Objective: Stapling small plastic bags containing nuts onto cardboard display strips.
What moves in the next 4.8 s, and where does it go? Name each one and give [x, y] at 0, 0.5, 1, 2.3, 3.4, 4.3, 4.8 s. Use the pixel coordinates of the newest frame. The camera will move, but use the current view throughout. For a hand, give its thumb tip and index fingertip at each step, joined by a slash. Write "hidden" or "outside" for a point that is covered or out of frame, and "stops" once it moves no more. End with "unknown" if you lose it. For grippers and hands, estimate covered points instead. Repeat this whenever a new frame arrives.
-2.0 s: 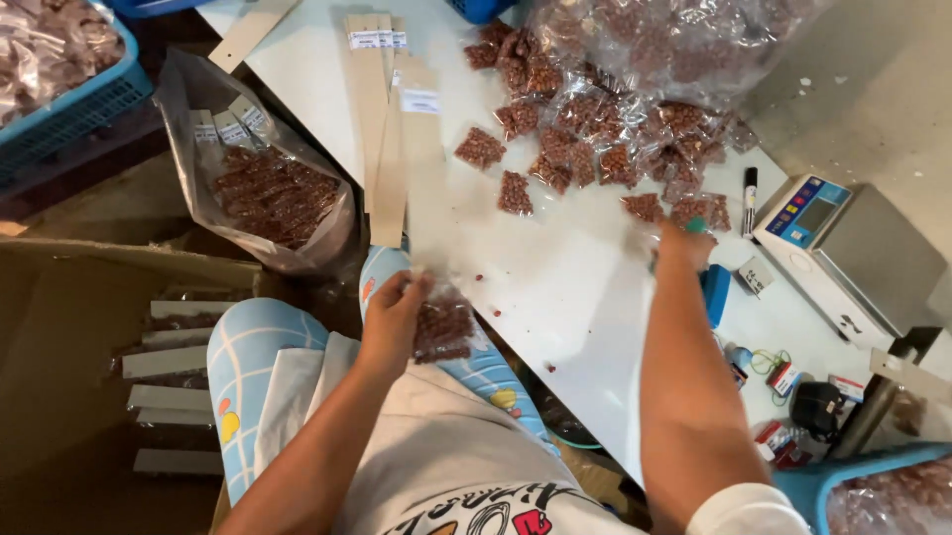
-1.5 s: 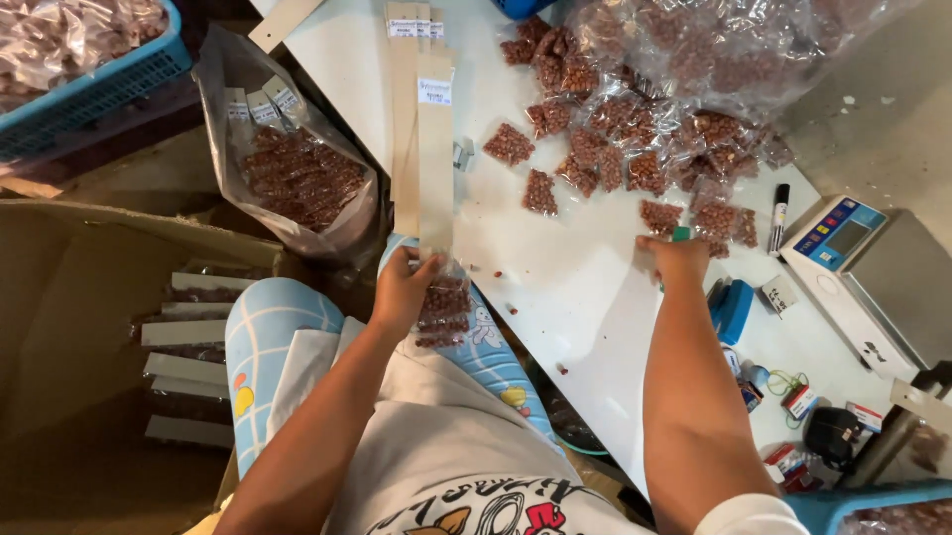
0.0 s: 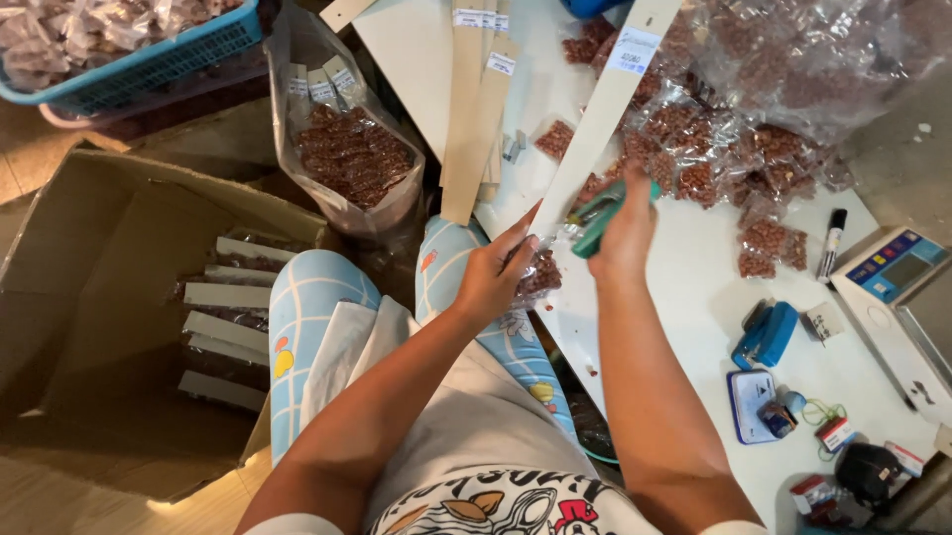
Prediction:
green stapler: [602, 215] [634, 178] [640, 258] [444, 232] [476, 247] [629, 220] [545, 242]
labelled cardboard display strip: [583, 149] [542, 167] [478, 220] [476, 234] [476, 234] [492, 238] [505, 211]
small bag of nuts: [538, 272] [529, 287] [492, 295] [486, 297] [486, 297] [491, 303] hidden
small bag of nuts: [591, 189] [590, 189] [598, 216] [598, 216] hidden [596, 223] [509, 295]
left hand: [532, 246]/[536, 218] [518, 251]/[514, 238] [487, 257]/[455, 221] [408, 250]/[423, 247] [447, 250]/[463, 249] [489, 274]/[469, 245] [494, 245]/[501, 240]
right hand: [629, 156]/[609, 183] [598, 165]/[605, 178] [625, 232]/[631, 241] [533, 134]/[534, 110] [523, 196]/[527, 178] [606, 234]/[619, 242] [517, 268]/[529, 245]

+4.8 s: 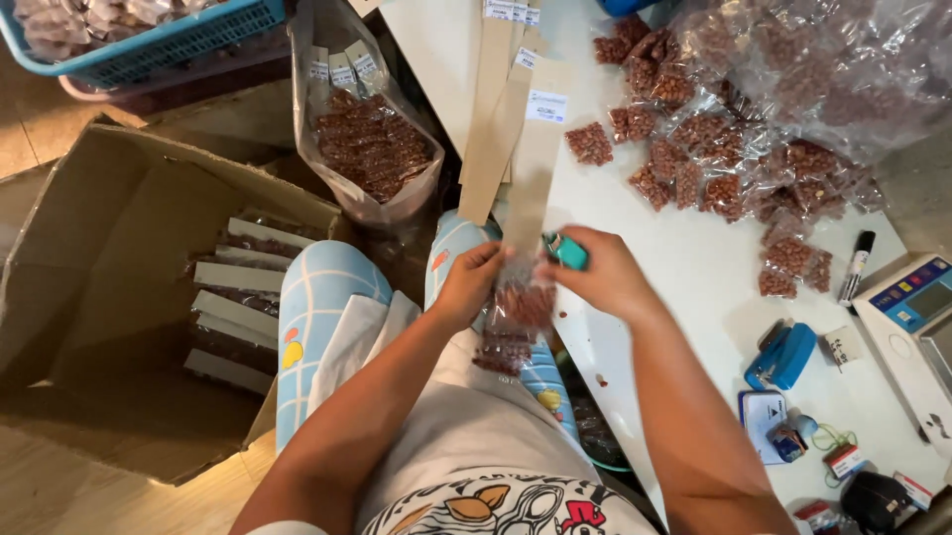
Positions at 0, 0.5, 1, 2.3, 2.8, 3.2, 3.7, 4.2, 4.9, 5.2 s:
green stapler: [567, 251] [598, 215] [567, 221] [661, 282] [638, 286] [590, 286] [623, 250] [589, 256] [678, 251] [653, 254]
labelled cardboard display strip: [527, 215] [545, 200] [564, 199] [492, 246] [506, 249] [541, 256] [557, 243] [586, 251] [517, 245] [522, 241]
small bag of nuts: [525, 302] [530, 283] hidden [498, 294] [504, 297] hidden hidden hidden hidden hidden
small bag of nuts: hidden hidden hidden [634, 273] [613, 276] [531, 334] [541, 302] [544, 321] [518, 282] [521, 282]
small bag of nuts: hidden hidden hidden [661, 242] [661, 242] [661, 242] [661, 242] [661, 242] [663, 240] [591, 279]
left hand: [513, 249]/[520, 244] [514, 264]/[516, 236] [519, 270]/[522, 230] [492, 260]/[485, 269] [502, 263]/[496, 266] [523, 268]/[526, 256] [526, 277]/[533, 250] [535, 291]/[547, 248] [510, 252]/[504, 250] [521, 251]/[511, 231]
right hand: [536, 275]/[549, 252] [551, 227]/[570, 217] [590, 185]/[559, 203] [635, 277]/[639, 288] [628, 302]/[639, 278] [559, 306]/[566, 292] [626, 215]/[612, 233] [630, 210]/[599, 214] [663, 254]/[689, 243] [624, 273]/[626, 260]

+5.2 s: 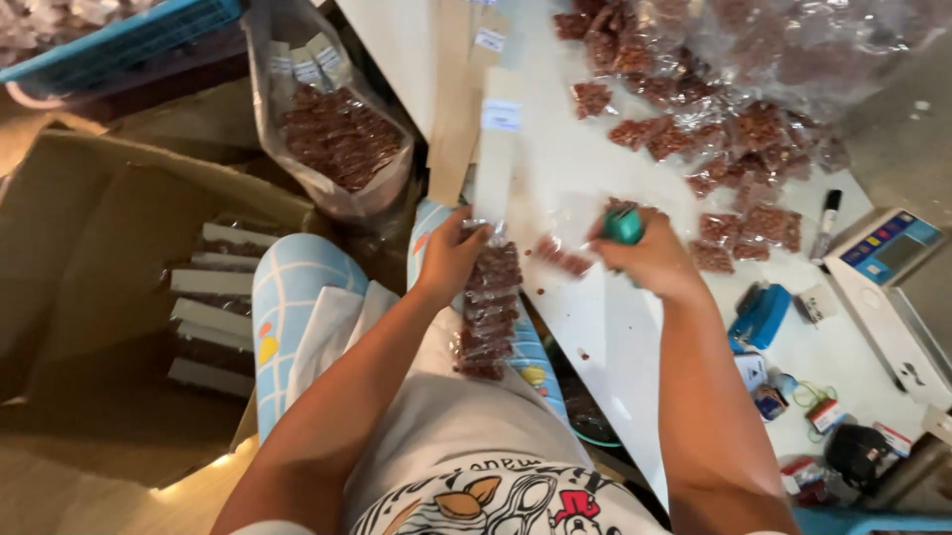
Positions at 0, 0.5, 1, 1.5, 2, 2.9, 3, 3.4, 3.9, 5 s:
green stapler: [622, 226] [565, 215] [559, 208] [648, 213] [572, 210] [576, 191] [622, 167] [643, 238] [590, 186] [623, 204]
labelled cardboard display strip: [492, 223] [520, 217] [532, 228] [487, 234] [517, 226] [530, 237] [519, 227] [503, 229] [517, 230] [483, 198]
small bag of nuts: [562, 256] [515, 262] [518, 267] [491, 257] hidden hidden hidden hidden hidden hidden
small bag of nuts: [676, 230] [676, 230] [676, 230] [622, 232] [517, 240] [533, 249] [524, 242] [506, 235] hidden hidden
small bag of nuts: hidden [632, 240] [632, 240] [632, 240] [632, 240] [632, 240] [632, 240] [593, 252] [468, 223] [460, 195]
left hand: [492, 232]/[482, 214] [498, 229]/[502, 215] [519, 246]/[529, 205] [479, 222]/[476, 215] [494, 207]/[508, 206] [525, 234]/[534, 195] [511, 225]/[513, 198] [501, 207]/[493, 203] [499, 179]/[516, 180] [470, 164]/[468, 163]
right hand: [595, 247]/[597, 235] [530, 225]/[539, 223] [596, 158]/[558, 180] [629, 220]/[651, 224] [539, 216]/[548, 218] [609, 145]/[578, 168] [610, 163]/[608, 170] [633, 251]/[639, 248] [546, 189]/[559, 190] [599, 189]/[621, 175]

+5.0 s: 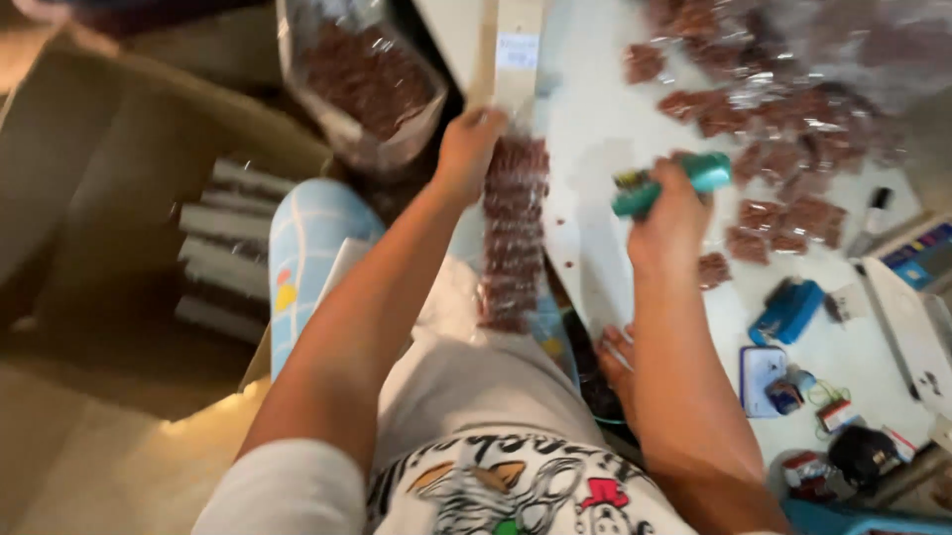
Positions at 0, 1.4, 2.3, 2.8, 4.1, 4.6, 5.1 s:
green stapler: [669, 183] [532, 351] [526, 302] [523, 269] [657, 139] [652, 110] [699, 169]
labelled cardboard display strip: [515, 163] [508, 182] [510, 179] [511, 183] [559, 189] [571, 200] [537, 162]
small bag of nuts: [518, 156] [469, 168] [480, 166] [499, 163] hidden hidden hidden
small bag of nuts: [712, 270] [712, 270] [712, 270] [712, 270] [581, 163] [601, 172] [549, 147]
left hand: [505, 125]/[502, 124] [497, 130]/[497, 132] [502, 130]/[493, 126] [509, 134]/[499, 129] [583, 120]/[581, 104] [587, 147]/[607, 96] [539, 110]/[541, 113]
right hand: [646, 165]/[671, 152] [552, 364]/[512, 315] [534, 320]/[517, 295] [524, 293]/[513, 257] [612, 129]/[619, 136] [718, 49]/[682, 71] [678, 166]/[695, 158]

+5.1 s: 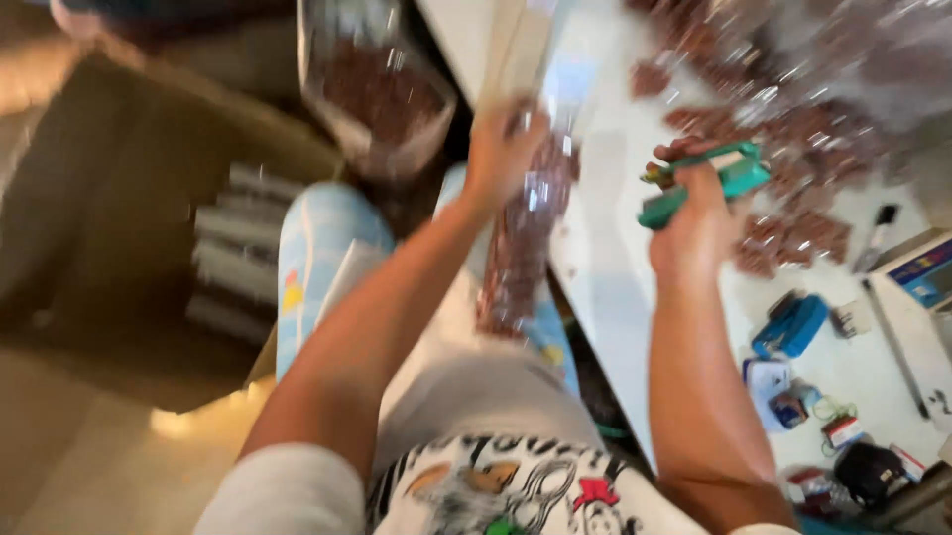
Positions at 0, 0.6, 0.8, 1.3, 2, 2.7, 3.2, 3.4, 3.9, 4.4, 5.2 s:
green stapler: [702, 181] [545, 363] [537, 343] [524, 322] [514, 297] [591, 312] [598, 314] [591, 311] [518, 347] [736, 198] [730, 217]
labelled cardboard display strip: [543, 171] [522, 184] [523, 185] [524, 184] [523, 181] [484, 198] [78, 263] hidden hidden hidden hidden
labelled cardboard display strip: [516, 73] [516, 73] [516, 73] [516, 73] [516, 73] [516, 73] [516, 73] [516, 73] [516, 73] [511, 97] [528, 147]
small bag of nuts: [553, 156] [524, 152] [524, 153] [521, 155] [518, 154] [456, 220] hidden hidden hidden hidden hidden
left hand: [546, 121]/[548, 124] [523, 99]/[526, 105] [525, 100]/[517, 99] [522, 101]/[524, 114] [521, 100]/[524, 112] [461, 146]/[481, 137] [79, 293]/[77, 275] [257, 364]/[252, 364] [441, 162]/[426, 154] [479, 181]/[468, 172] [469, 235]/[483, 228]
right hand: [681, 178]/[698, 170] [543, 378]/[515, 321] [541, 360]/[515, 291] [529, 336]/[513, 286] [515, 314]/[514, 270] [566, 325]/[555, 292] [571, 315]/[570, 311] [568, 317]/[562, 313] [519, 364]/[498, 353] [716, 211]/[734, 191] [752, 244]/[727, 182]

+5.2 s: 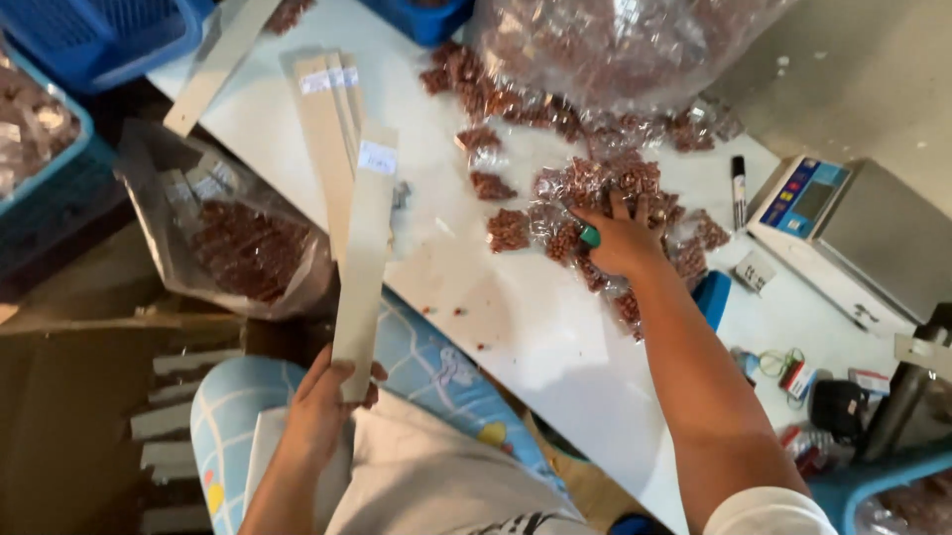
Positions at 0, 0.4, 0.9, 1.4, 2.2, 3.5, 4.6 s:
green stapler: [589, 236] [565, 213] [455, 326] [461, 298] [415, 291] [546, 263] [478, 297]
labelled cardboard display strip: [364, 267] [295, 270] [284, 210] [360, 198] [335, 207] [342, 226] [410, 191]
small bag of nuts: [509, 229] [509, 229] [419, 399] [406, 376] [378, 365] [398, 372] hidden
small bag of nuts: hidden hidden [547, 264] [547, 264] [547, 264] [558, 257] [396, 374]
left hand: [347, 367]/[365, 349] [340, 370]/[343, 347] [355, 347]/[355, 342] [409, 332]/[409, 317] [370, 336]/[363, 315] [401, 342]/[398, 319] [392, 334]/[396, 301]
right hand: [616, 253]/[574, 205] [547, 233]/[561, 210] [441, 366]/[433, 340] [419, 333]/[438, 310] [418, 238]/[404, 265] [540, 280]/[561, 266] [435, 340]/[448, 300]

